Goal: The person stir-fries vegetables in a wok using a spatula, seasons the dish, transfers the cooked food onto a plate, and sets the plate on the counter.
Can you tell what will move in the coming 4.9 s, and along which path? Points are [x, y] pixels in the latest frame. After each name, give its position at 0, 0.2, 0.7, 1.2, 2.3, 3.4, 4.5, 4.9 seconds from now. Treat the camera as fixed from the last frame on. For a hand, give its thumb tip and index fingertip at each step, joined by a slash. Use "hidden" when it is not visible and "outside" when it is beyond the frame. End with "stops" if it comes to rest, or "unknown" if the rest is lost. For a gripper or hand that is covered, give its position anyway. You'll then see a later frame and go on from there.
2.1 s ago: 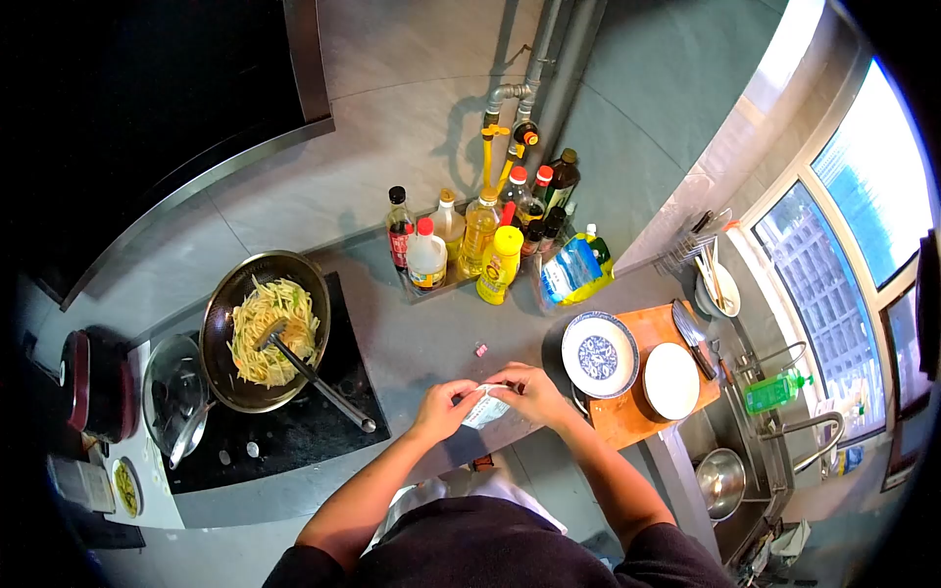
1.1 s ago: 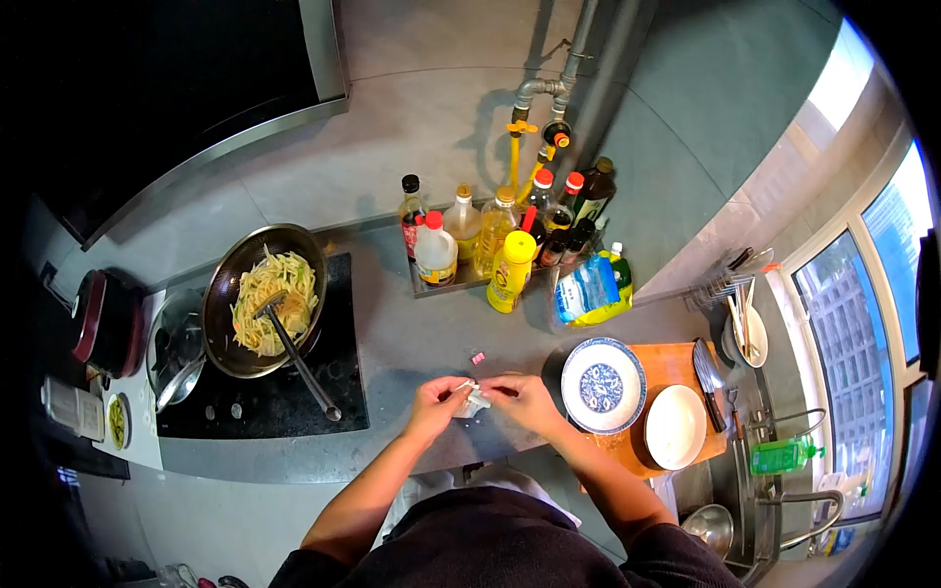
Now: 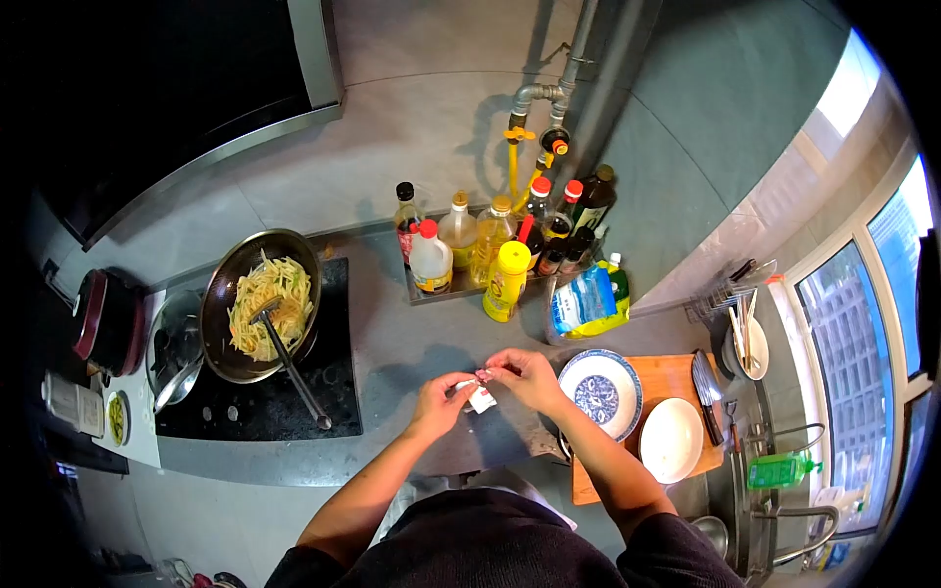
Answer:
small white seasoning packet: [476, 395] [483, 394] [497, 390] [511, 386] [573, 312] [514, 327] stops
small pink clip: [482, 375] [489, 380] [505, 374] [523, 370] [581, 303] hidden hidden hidden
metal spatula: [290, 365] [290, 365] [290, 365] [290, 365] [290, 365] [249, 327] [224, 366] [221, 329]
shredded vegetables: [271, 309] [271, 309] [271, 309] [271, 309] [271, 309] [271, 309] [237, 320] [233, 315]
left hand: [476, 387]/[476, 382] [482, 383]/[479, 374] [499, 381]/[493, 367] [514, 377]/[510, 361] [539, 359]/[533, 322] [167, 407]/[148, 383] [184, 399]/[175, 389] [182, 403]/[170, 382]
right hand: [490, 373]/[489, 368] [496, 377]/[496, 374] [511, 369]/[513, 365] [528, 366]/[528, 362] [577, 317]/[582, 320] [271, 383]/[259, 340] [222, 386]/[213, 359] [214, 347]/[214, 332]

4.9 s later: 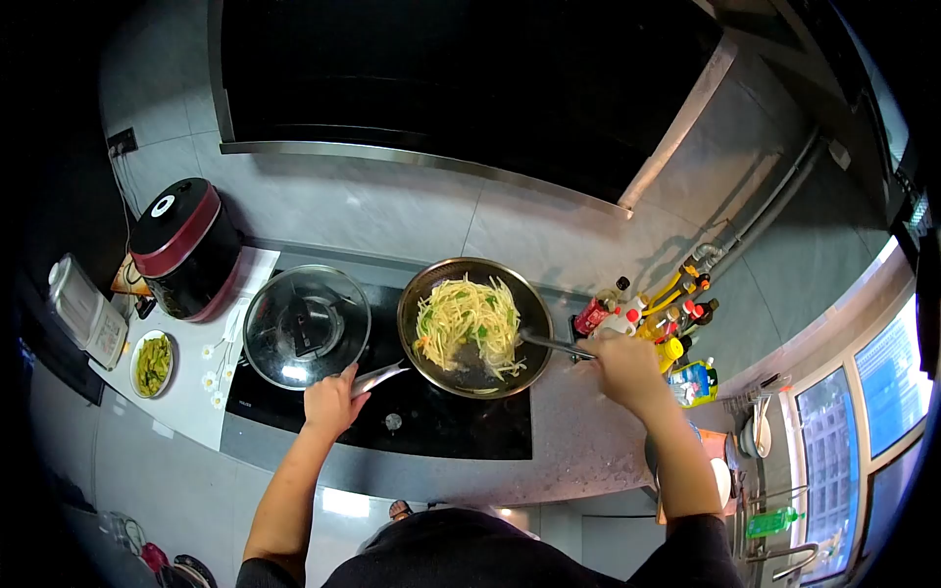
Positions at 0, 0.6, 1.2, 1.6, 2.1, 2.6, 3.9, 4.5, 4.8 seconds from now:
metal spatula: [559, 345] [526, 331] [502, 306] [510, 330] [546, 350] [566, 346] [500, 305] [537, 366] [551, 366]
shredded vegetables: [468, 325] [458, 318] [453, 337] [469, 354] [477, 342] [470, 325] [454, 339] [479, 352] [479, 347]
right hand: [601, 361]/[585, 348] [548, 346]/[555, 347] [531, 315]/[531, 314] [548, 341]/[536, 325] [585, 373]/[573, 354] [605, 359]/[592, 342] [532, 311]/[532, 311] [590, 381]/[573, 365] [592, 385]/[581, 364]

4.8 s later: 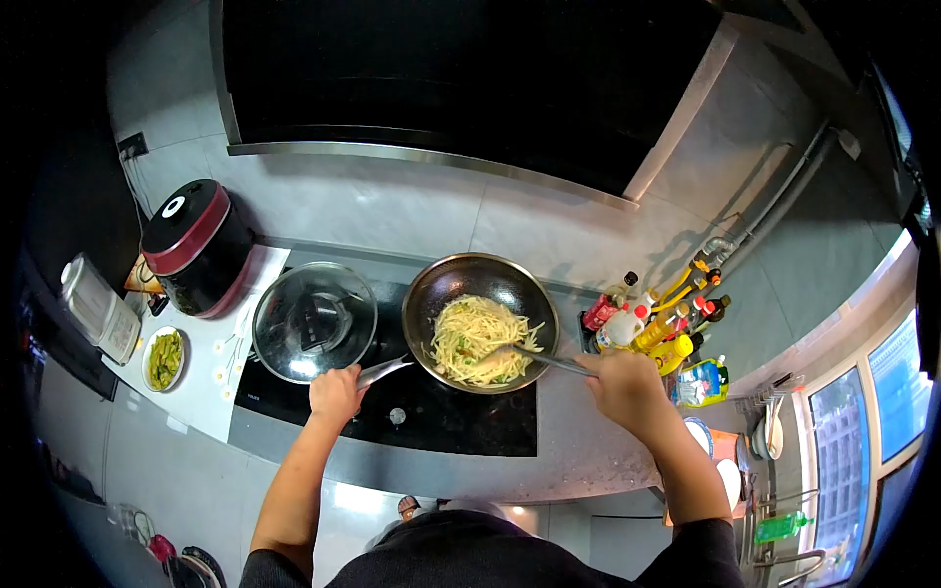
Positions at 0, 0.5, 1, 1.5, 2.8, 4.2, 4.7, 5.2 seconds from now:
metal spatula: [548, 360] [533, 371] [537, 324] [531, 329] [540, 358] [528, 324] [528, 303] [504, 319]
shredded vegetables: [482, 341] [475, 329] [463, 320] [459, 314] [480, 344] [453, 313] [457, 339] [458, 347]
right hand: [591, 380]/[580, 359] [561, 381]/[551, 365] [567, 338]/[563, 328] [553, 345]/[557, 345] [579, 380]/[569, 362] [553, 345]/[557, 345] [563, 313]/[566, 312] [546, 330]/[531, 312]

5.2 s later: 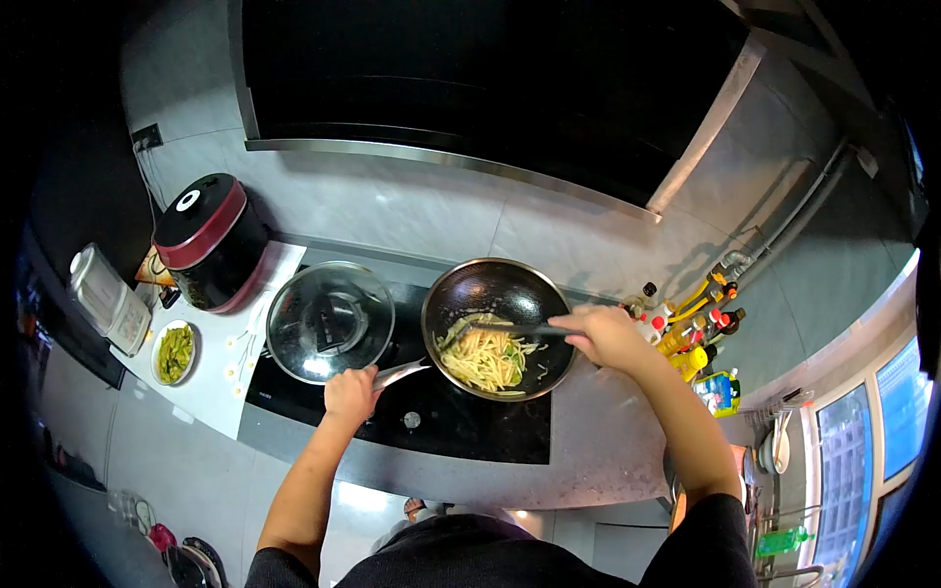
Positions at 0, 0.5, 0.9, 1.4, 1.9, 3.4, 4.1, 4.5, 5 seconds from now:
metal spatula: [529, 329] [559, 350] [549, 345] [587, 326] [553, 336] [556, 382] [592, 332] [551, 331] [530, 304]
shredded vegetables: [482, 356] [496, 352] [484, 323] [486, 314] [476, 328] [491, 343] [483, 323] [473, 326] [478, 342]
right hand: [570, 342]/[556, 323] [596, 375]/[587, 353] [584, 368]/[572, 348] [609, 345]/[620, 344] [590, 361]/[593, 355] [587, 398]/[581, 378] [616, 347]/[625, 340] [583, 355]/[585, 347] [564, 311]/[566, 311]

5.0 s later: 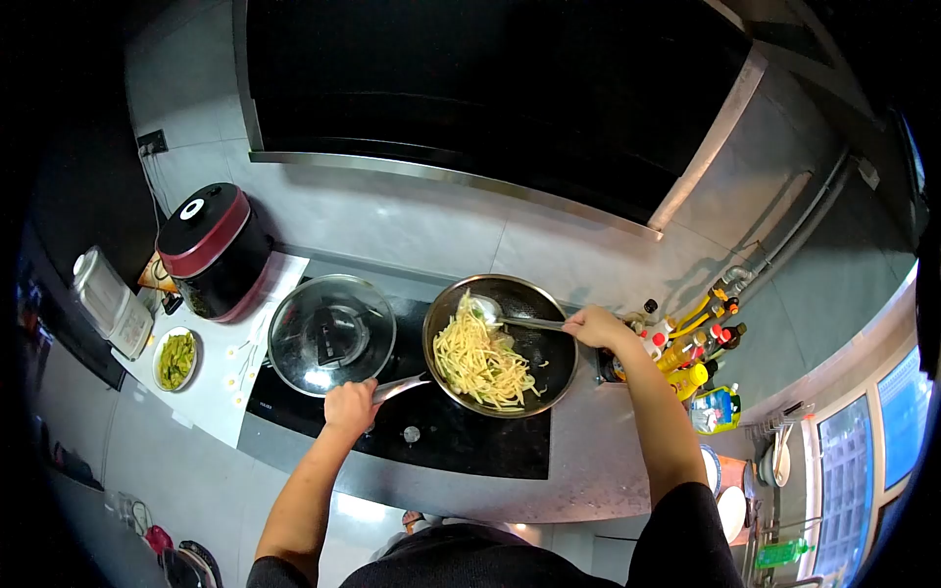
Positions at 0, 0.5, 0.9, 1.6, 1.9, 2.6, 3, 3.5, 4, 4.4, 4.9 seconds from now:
metal spatula: [531, 322] [524, 351] [546, 366] [569, 365] [589, 346] [578, 337] [514, 323] [570, 382] [584, 402] [584, 368] [553, 354]
shredded vegetables: [479, 359] [489, 373] [489, 366] [486, 342] [480, 338] [478, 357] [477, 360] [507, 374] [500, 371] [489, 345] [482, 337]
right hand: [565, 329]/[567, 328] [575, 360]/[557, 345] [586, 391]/[576, 372] [612, 375]/[596, 360] [618, 360]/[630, 356] [610, 350]/[615, 348] [556, 333]/[551, 324] [630, 399]/[608, 382] [619, 417]/[611, 398] [628, 379]/[613, 360] [584, 366]/[590, 369]

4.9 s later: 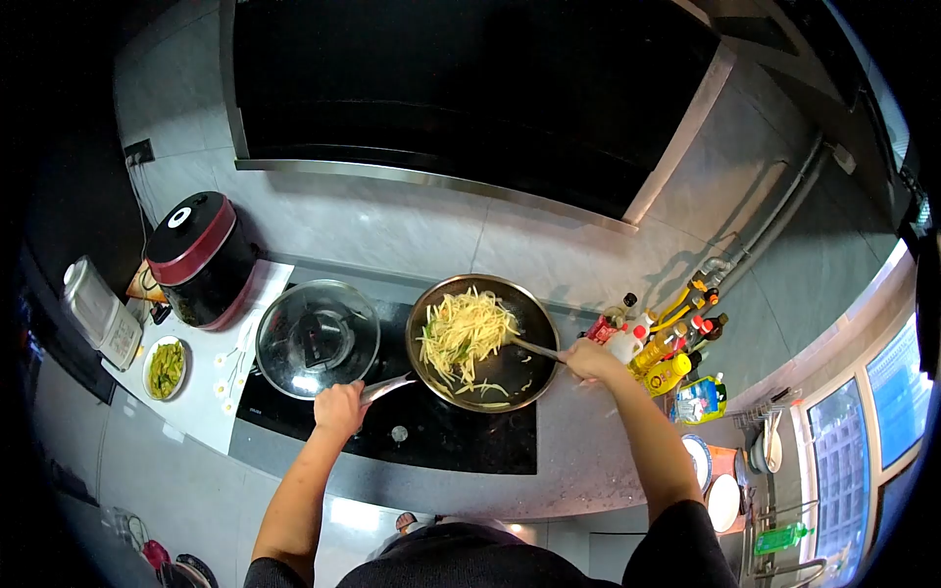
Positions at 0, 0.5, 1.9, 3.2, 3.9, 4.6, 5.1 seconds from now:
metal spatula: [535, 348] [563, 335] [520, 350] [513, 395] stops
shredded vegetables: [465, 335] [459, 354] [476, 347] stops
yellow and green spouted pouch: [720, 397] [720, 397] [720, 397] [720, 397] [733, 394] [697, 427] [659, 392]
left hand: [368, 403]/[355, 393] [365, 403]/[356, 393] [368, 408]/[359, 392] [674, 447]/[682, 426] [687, 438]/[692, 418] [693, 421]/[686, 421] [626, 392]/[625, 376]
right hand: [566, 358]/[571, 362] [591, 345]/[596, 342] [554, 381]/[540, 357] [698, 445]/[699, 437] [737, 407]/[730, 402] [709, 427]/[703, 417] [654, 424]/[640, 410]

